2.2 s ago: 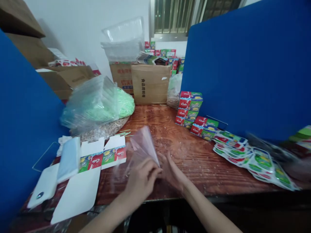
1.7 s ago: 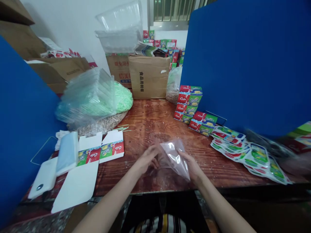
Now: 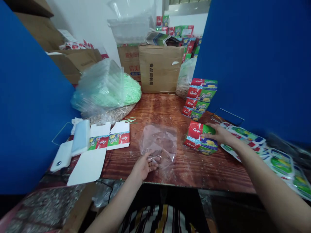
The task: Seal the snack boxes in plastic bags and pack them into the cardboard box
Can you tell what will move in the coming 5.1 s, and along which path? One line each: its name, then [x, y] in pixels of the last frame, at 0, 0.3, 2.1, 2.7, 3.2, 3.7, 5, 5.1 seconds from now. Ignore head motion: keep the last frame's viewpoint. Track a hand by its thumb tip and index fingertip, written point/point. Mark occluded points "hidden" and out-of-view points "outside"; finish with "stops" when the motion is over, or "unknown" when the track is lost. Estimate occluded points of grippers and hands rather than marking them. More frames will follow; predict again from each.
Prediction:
clear plastic bag: [158, 146] [157, 147] [153, 151] [154, 144] [152, 144] [140, 126] [137, 173] [178, 230]
red and green snack box: [202, 137] [201, 138] [201, 138] [191, 145] [207, 149] [182, 159] [185, 162] [185, 162]
left hand: [151, 151]/[154, 152] [149, 154]/[153, 156] [156, 176]/[162, 172] [164, 164]/[167, 159] [163, 159]/[163, 150] [145, 134]/[148, 125] [164, 169]/[167, 173] [183, 213]/[181, 211]
right hand: [201, 133]/[204, 124] [168, 154]/[165, 145] [202, 132]/[203, 131] [201, 139]/[201, 138] [220, 148]/[218, 143] [191, 172]/[190, 158] unknown

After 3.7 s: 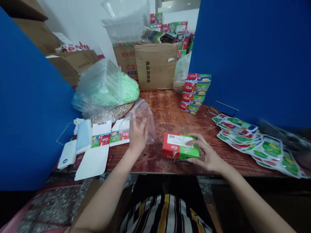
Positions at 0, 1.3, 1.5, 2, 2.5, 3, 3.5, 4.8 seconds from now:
clear plastic bag: [141, 120] [140, 160] [178, 200] [188, 201] [195, 161] [189, 144] [187, 134] [182, 145]
left hand: [146, 127]/[148, 119] [164, 154]/[167, 158] [181, 186]/[180, 186] [165, 156]/[162, 158] [170, 131]/[166, 134] [169, 130]/[165, 132] [159, 135]/[162, 143] [175, 162]/[168, 143]

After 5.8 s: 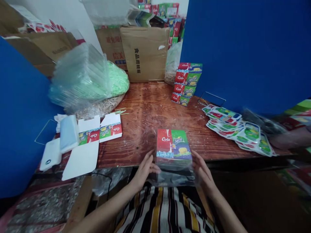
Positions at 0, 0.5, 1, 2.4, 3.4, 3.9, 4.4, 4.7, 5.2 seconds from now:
clear plastic bag: [174, 155] [173, 159] [176, 159] [176, 161] [176, 158] [176, 160] [176, 158] stops
left hand: [152, 157]/[154, 152] [158, 164]/[157, 170] [147, 170]/[154, 169] [155, 196]/[152, 190] [159, 193]/[157, 192] [158, 193]/[155, 191] [158, 186]/[153, 186] [161, 182]/[157, 184] [161, 183]/[156, 185]
right hand: [196, 165]/[191, 151] [192, 166]/[189, 164] [203, 187]/[188, 173] [155, 199]/[156, 195] [174, 193]/[173, 186] [157, 198]/[159, 200] [207, 187]/[212, 191] [199, 176]/[189, 173] [203, 175]/[206, 169]

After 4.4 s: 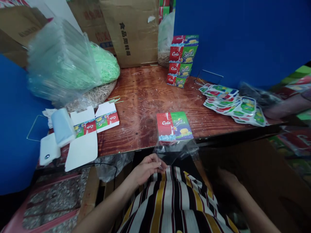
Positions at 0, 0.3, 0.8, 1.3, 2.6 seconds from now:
red and green snack box: [174, 127] [174, 127] [174, 127] [174, 127] [179, 136]
left hand: [160, 164]/[156, 164] [163, 160]/[159, 163] [163, 160]/[158, 163] [161, 158]/[156, 161] [167, 171]/[163, 174]
right hand: [205, 161]/[210, 163] [199, 150]/[189, 149] [202, 149]/[204, 144] [192, 153]/[193, 156] [207, 155]/[205, 160]

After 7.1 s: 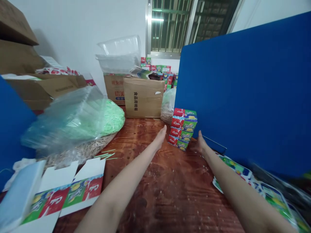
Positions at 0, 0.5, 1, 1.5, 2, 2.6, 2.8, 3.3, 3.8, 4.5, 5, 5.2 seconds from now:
red and green snack box: [184, 119] [182, 124] [172, 152] [150, 187] outside outside stops
red and green snack box: [181, 134] [179, 138] [172, 190] [172, 190] [172, 190] [166, 164] [178, 177] outside stops
red and green snack box: [178, 143] [177, 149] [169, 198] [169, 198] [169, 198] [169, 198] [169, 198] [169, 198] [167, 174] [142, 168] [70, 226] outside
right hand: [200, 130]/[192, 136] [191, 134]/[181, 136] [199, 149]/[182, 150] [166, 229]/[161, 190] outside/[128, 232] [173, 157]/[173, 150] [191, 172]/[188, 151] outside/[200, 232] [172, 176]/[172, 171] [150, 169]/[148, 150] outside/[61, 214] outside/[68, 226]

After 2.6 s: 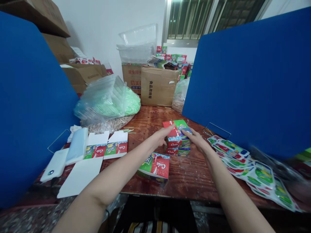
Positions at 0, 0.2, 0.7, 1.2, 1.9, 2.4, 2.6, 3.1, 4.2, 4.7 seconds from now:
red and green snack box: [177, 131] [186, 136] [196, 173] [196, 176] stops
red and green snack box: [178, 150] [178, 150] [178, 150] [177, 142] [158, 136] [118, 157] [120, 165] [123, 163] stops
clear plastic bag: hidden hidden hidden hidden hidden hidden hidden hidden [76, 138] [154, 146]
left hand: [175, 125]/[176, 131] [181, 131]/[187, 137] [192, 183]/[196, 183] [204, 212]/[207, 208] [147, 130]/[154, 140] [103, 160]/[120, 161] [105, 166]/[121, 170] [90, 150]/[82, 149] [80, 136]/[81, 139] [170, 197]/[164, 211]
right hand: [182, 130]/[183, 128] [195, 136]/[195, 126] [205, 182]/[197, 169] [180, 144]/[180, 144] [164, 137]/[162, 126] [124, 162]/[114, 149] [130, 169]/[118, 156] [134, 174]/[122, 158] [154, 170]/[148, 164] [171, 141]/[150, 148]

